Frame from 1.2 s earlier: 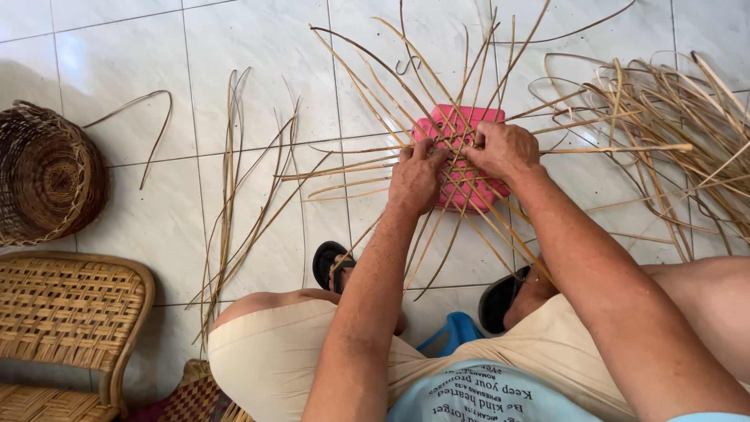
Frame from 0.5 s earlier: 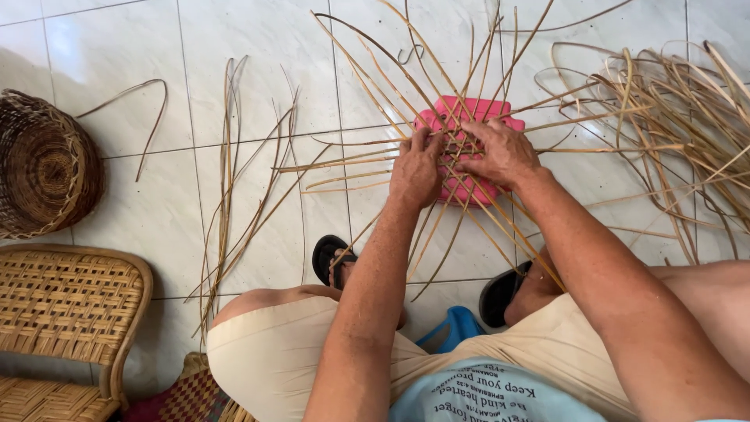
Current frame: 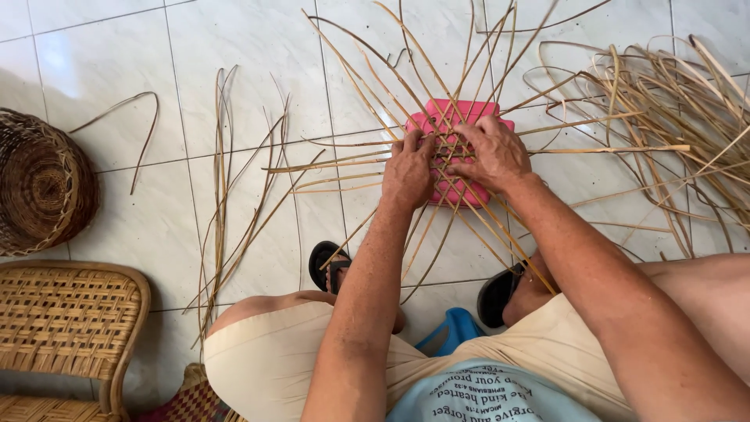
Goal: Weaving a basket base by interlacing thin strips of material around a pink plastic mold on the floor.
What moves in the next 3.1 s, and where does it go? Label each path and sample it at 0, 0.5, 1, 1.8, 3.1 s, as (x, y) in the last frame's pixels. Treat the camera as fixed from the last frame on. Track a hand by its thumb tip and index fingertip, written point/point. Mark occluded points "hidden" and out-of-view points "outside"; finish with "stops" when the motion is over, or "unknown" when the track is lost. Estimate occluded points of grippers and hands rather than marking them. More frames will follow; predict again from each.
left hand: (427, 174)/(432, 140) (456, 171)/(453, 137) (443, 148)/(463, 138) (438, 153)/(452, 134) (434, 161)/(449, 135)
right hand: (449, 174)/(457, 130) (451, 174)/(460, 126) (455, 173)/(462, 128) (453, 177)/(461, 135) (450, 175)/(466, 145)

